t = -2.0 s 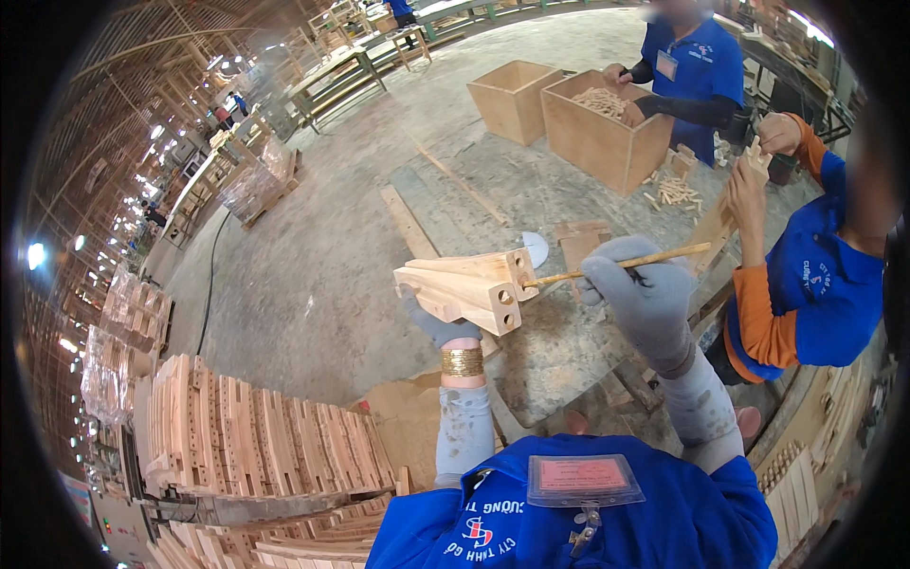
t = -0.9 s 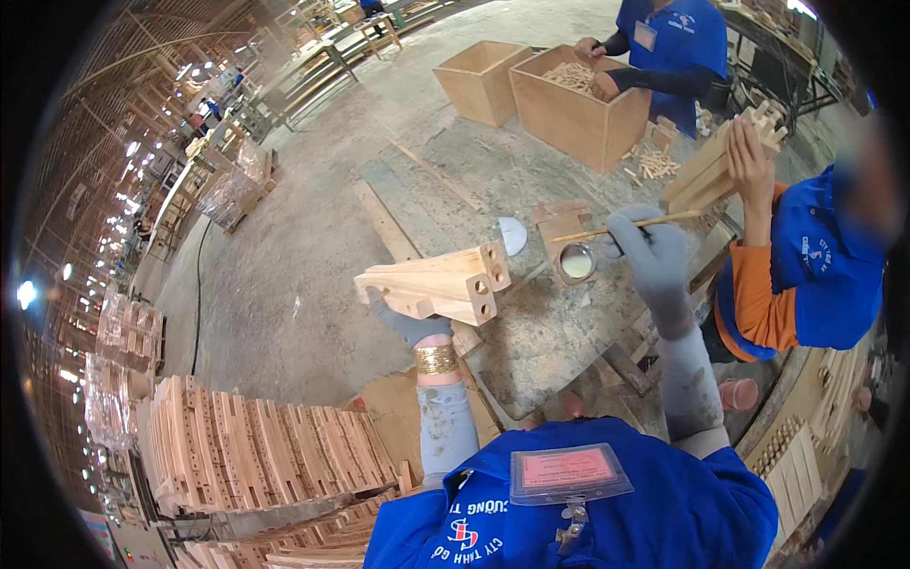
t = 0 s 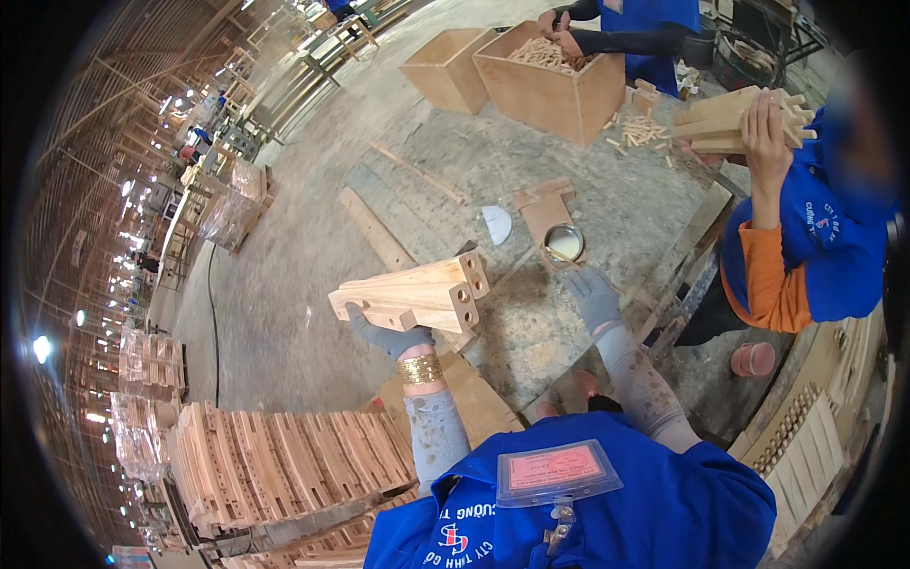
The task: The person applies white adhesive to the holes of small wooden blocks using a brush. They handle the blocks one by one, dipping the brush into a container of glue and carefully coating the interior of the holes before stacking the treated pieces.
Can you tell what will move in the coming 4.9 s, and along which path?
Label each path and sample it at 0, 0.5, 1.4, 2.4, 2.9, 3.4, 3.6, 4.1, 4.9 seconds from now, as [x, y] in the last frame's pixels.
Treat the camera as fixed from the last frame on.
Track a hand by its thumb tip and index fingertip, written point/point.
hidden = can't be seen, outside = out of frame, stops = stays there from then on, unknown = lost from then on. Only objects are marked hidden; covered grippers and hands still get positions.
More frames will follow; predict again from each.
thin wooden glue brush stick: [580, 270] [599, 257] [563, 277] [561, 312] [576, 322] [548, 332] [553, 317] [650, 212] [486, 396]
pair of drilled wooden pieces: [415, 296] [422, 292] [420, 290] [415, 292] [410, 291] [405, 299] [402, 294] [459, 220] [566, 154]
left hand: [348, 306]/[366, 281] [358, 299]/[376, 276] [357, 302]/[375, 272] [348, 304]/[367, 272] [344, 301]/[363, 270] [338, 299]/[361, 268] [335, 299]/[355, 267] [418, 216]/[428, 204] [542, 173]/[538, 170]
right hand: [596, 274]/[582, 263] [594, 256]/[592, 247] [553, 273]/[549, 274] [543, 312]/[541, 313] [572, 315]/[561, 327] [523, 333]/[517, 338] [541, 309]/[528, 322] [675, 215]/[660, 206] [663, 188]/[645, 181]

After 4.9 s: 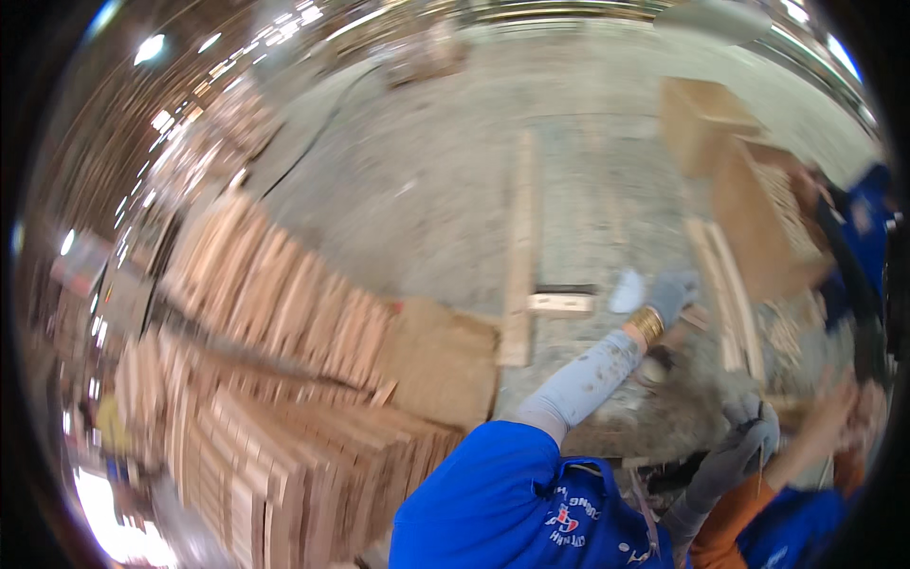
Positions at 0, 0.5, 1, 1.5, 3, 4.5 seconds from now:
thin wooden glue brush stick: [503, 478] [363, 453] [250, 472] [244, 474] [580, 334] [237, 445]
long drilled wooden piece: hidden [180, 471] [180, 471] [187, 463] [534, 316] hidden
left hand: [695, 290]/[694, 284] [398, 429]/[402, 414] [201, 509]/[189, 498] [193, 444]/[179, 425] [560, 325]/[556, 297] [239, 549]/[257, 561]
right hand: [763, 429]/[759, 406] [338, 457]/[311, 407] [276, 511]/[234, 473] [274, 520]/[232, 473] [551, 336]/[567, 286] [238, 480]/[228, 435]

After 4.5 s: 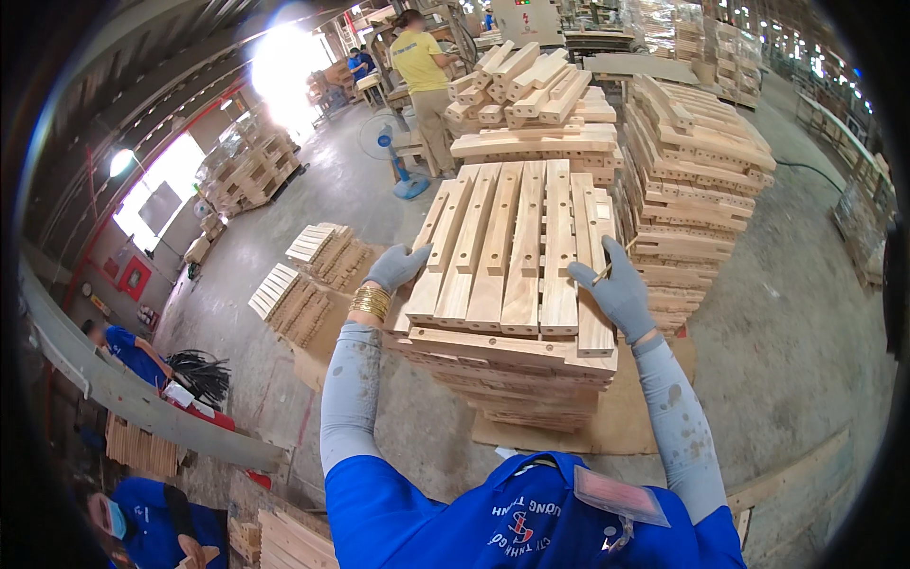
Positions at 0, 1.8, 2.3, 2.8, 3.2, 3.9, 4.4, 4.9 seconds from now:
thin wooden glue brush stick: [614, 262] hidden hidden hidden hidden [794, 481] hidden hidden
bundle of drilled wooden pieces: [509, 249] [506, 249] [516, 242] [516, 245] [520, 248] [751, 344] [773, 527] [788, 521]
left hand: [431, 248]/[416, 267] [434, 236]/[441, 229] [462, 215]/[483, 215] [463, 234]/[480, 212] [462, 245]/[476, 215] [692, 373]/[713, 323] [793, 517]/[802, 507] [749, 544]/[773, 531]
right hand: [574, 269]/[611, 239] [572, 245]/[582, 231] [556, 241]/[573, 224] [553, 235]/[572, 218] [548, 237]/[574, 213] [773, 473]/[828, 434] unknown

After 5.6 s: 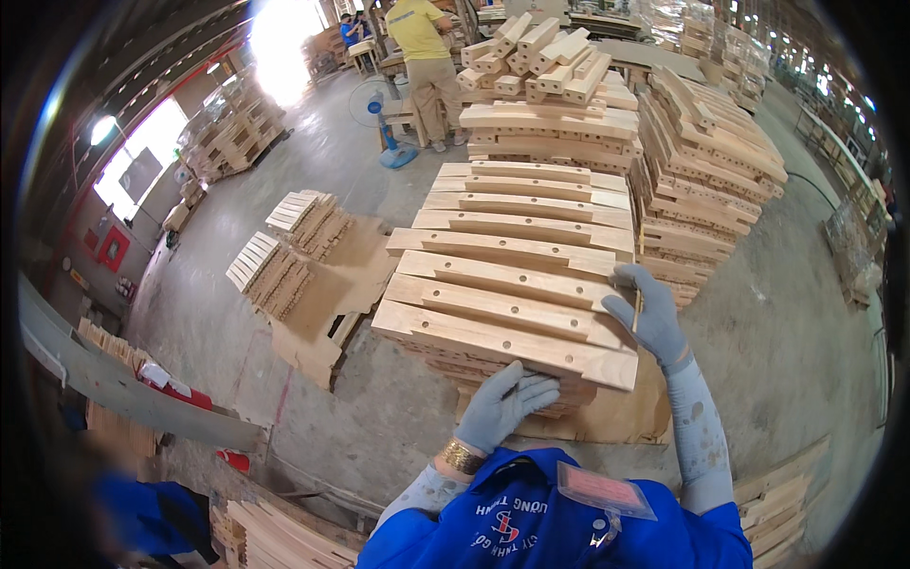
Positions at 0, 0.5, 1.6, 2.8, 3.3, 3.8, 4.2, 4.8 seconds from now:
thin wooden glue brush stick: [637, 292] [614, 259] [610, 358] hidden outside hidden hidden hidden
bundle of four drilled wooden pieces: [509, 306] [511, 312] [502, 377] [799, 544] [771, 542] [774, 532] [778, 525] [778, 525]
pair of drilled wooden pieces: hidden hidden hidden hidden hidden [764, 501] [768, 473] [763, 510]
left hand: [512, 369]/[540, 368] [524, 372]/[541, 363] [459, 424]/[482, 379] [796, 501]/[790, 513] [757, 532]/[759, 522] [771, 501]/[760, 507] [773, 467]/[770, 474] [751, 498]/[752, 501]
right hand: [604, 305]/[620, 271] [589, 287]/[600, 264] [578, 374]/[596, 338] unknown

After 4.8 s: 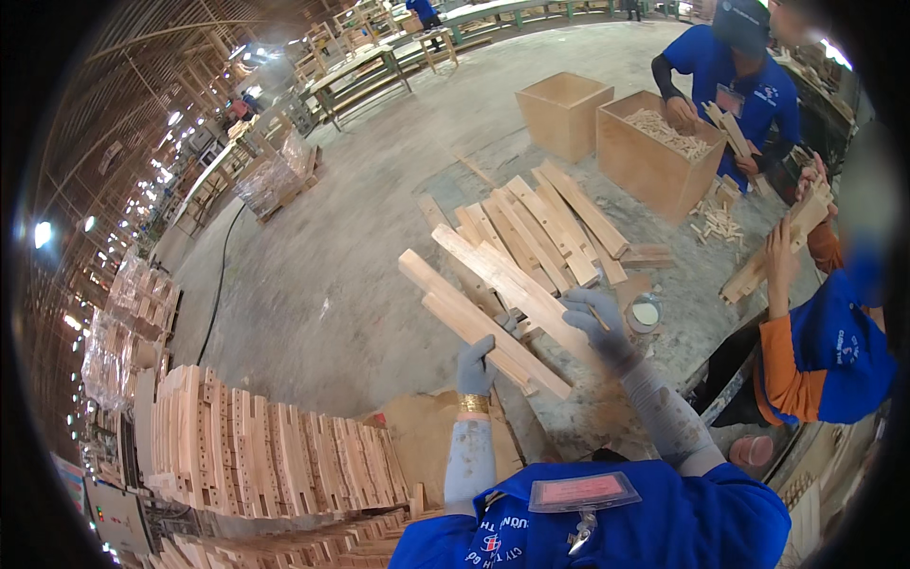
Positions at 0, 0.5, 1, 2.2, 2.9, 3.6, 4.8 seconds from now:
thin wooden glue brush stick: hidden [597, 340] [647, 313] hidden [653, 286] [665, 268] [673, 300]
pair of drilled wooden pieces: [500, 310] [541, 327] [582, 347] [570, 332] [551, 340] [546, 348] [592, 318]
small round glue can: [643, 314] [643, 314] [643, 314] [643, 314] [634, 315] [655, 283] [657, 283]
left hand: [494, 336]/[496, 321] [567, 363]/[557, 339] [592, 375]/[578, 306] [548, 285]/[528, 266] [507, 294]/[498, 282] [502, 301]/[490, 289] [625, 334]/[578, 289]
right hand: [568, 316]/[564, 300] [569, 347]/[584, 303] [619, 347]/[625, 323] [670, 270]/[670, 274] [628, 316]/[642, 298] [647, 295]/[660, 265] [671, 297]/[666, 298]

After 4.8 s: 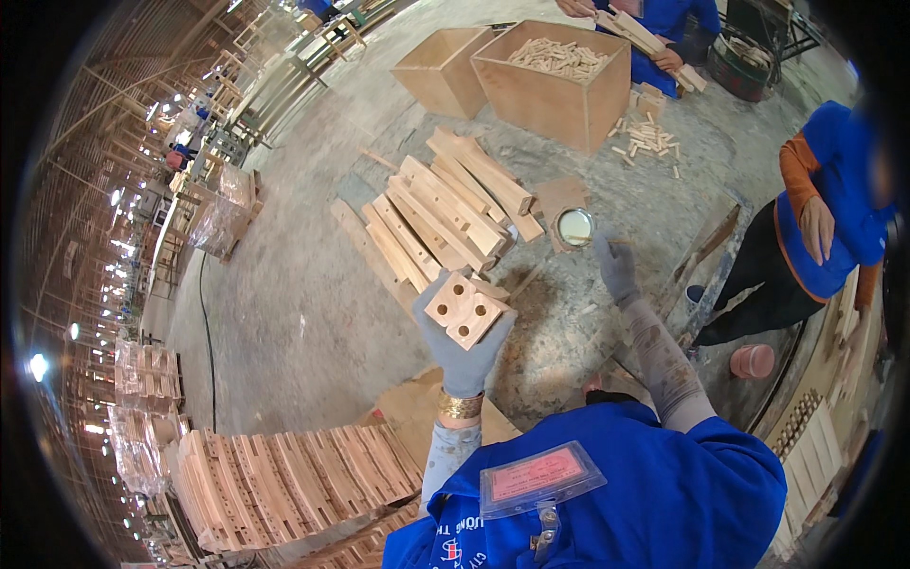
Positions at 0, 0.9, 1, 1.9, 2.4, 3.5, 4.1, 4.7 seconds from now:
thin wooden glue brush stick: [603, 242] [609, 191] [630, 163] [455, 198] [531, 160] [535, 168] [462, 207] [585, 125]
pair of drilled wooden pieces: [466, 310] [484, 304] [493, 298] [505, 285] stops
left hand: [512, 317]/[443, 283] [528, 316]/[463, 284] [535, 311]/[471, 281] [549, 299]/[484, 266] stops
right hand: [598, 239]/[594, 240] [636, 182]/[628, 190] [638, 152]/[621, 156] [434, 241]/[479, 226] [491, 180]/[523, 188] [491, 209]/[518, 206] [451, 245]/[480, 226] [558, 126]/[567, 145]

